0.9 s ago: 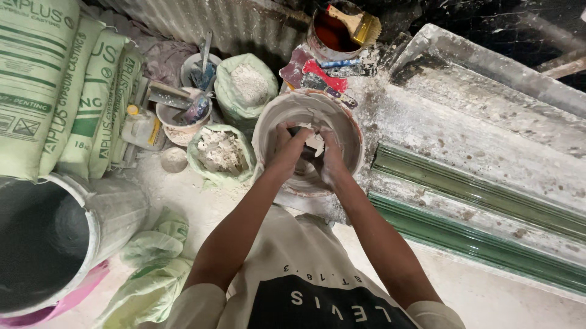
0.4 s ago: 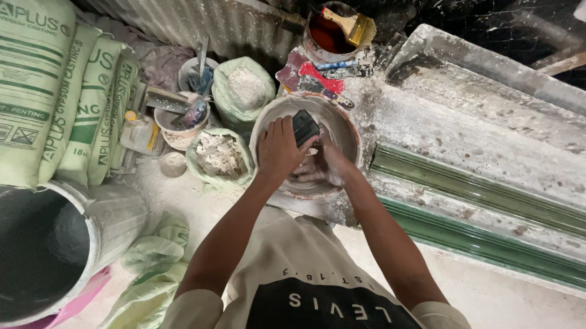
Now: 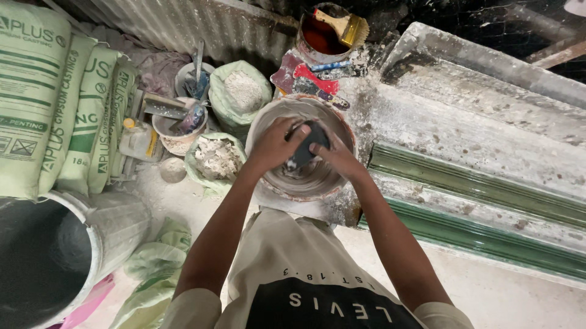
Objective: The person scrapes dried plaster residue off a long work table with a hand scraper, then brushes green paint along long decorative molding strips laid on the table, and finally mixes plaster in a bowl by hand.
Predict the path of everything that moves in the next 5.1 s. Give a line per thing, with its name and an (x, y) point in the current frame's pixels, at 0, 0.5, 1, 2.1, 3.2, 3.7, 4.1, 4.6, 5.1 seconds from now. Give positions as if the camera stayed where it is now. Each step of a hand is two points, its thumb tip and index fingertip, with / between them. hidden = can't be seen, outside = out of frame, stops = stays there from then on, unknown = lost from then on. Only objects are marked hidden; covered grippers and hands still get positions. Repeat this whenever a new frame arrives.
small black plastic container: (309, 143) (303, 141) (310, 135) (358, 96) (366, 92) stops
plaster-coated orange mixing bowl: (301, 147) (301, 147) (301, 147) (303, 157) (303, 156) (302, 148) (300, 151) (306, 159) (301, 154)
left hand: (306, 129)/(300, 117) (277, 114)/(281, 117) (300, 143)/(298, 125) (290, 123)/(292, 119) (286, 142)/(279, 115) (266, 140)/(263, 126) (259, 160)/(246, 147) (303, 134)/(293, 111) (265, 147)/(255, 126)
right hand: (312, 143)/(317, 119) (325, 125)/(306, 146) (311, 152)/(328, 114) (373, 94)/(354, 94) (337, 132)/(343, 120) (339, 115)/(337, 101) (334, 130)/(344, 109) (345, 142)/(352, 136) (333, 115)/(338, 104)

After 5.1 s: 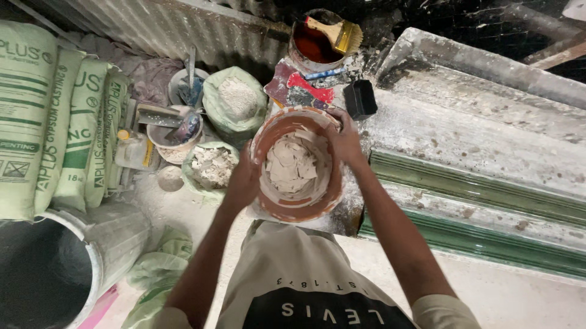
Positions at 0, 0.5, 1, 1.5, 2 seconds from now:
dark-handled metal scraper: (309, 101) (309, 101) (309, 101) (309, 101) (331, 99)
left hand: (259, 161)/(248, 140) (243, 109)/(239, 105) (269, 144)/(275, 135) (250, 153)/(231, 128) (268, 156)/(260, 134)
right hand: (327, 124)/(332, 112) (339, 168)/(335, 151) (334, 140)/(335, 127) (324, 109)/(328, 92) (342, 123)/(347, 105)

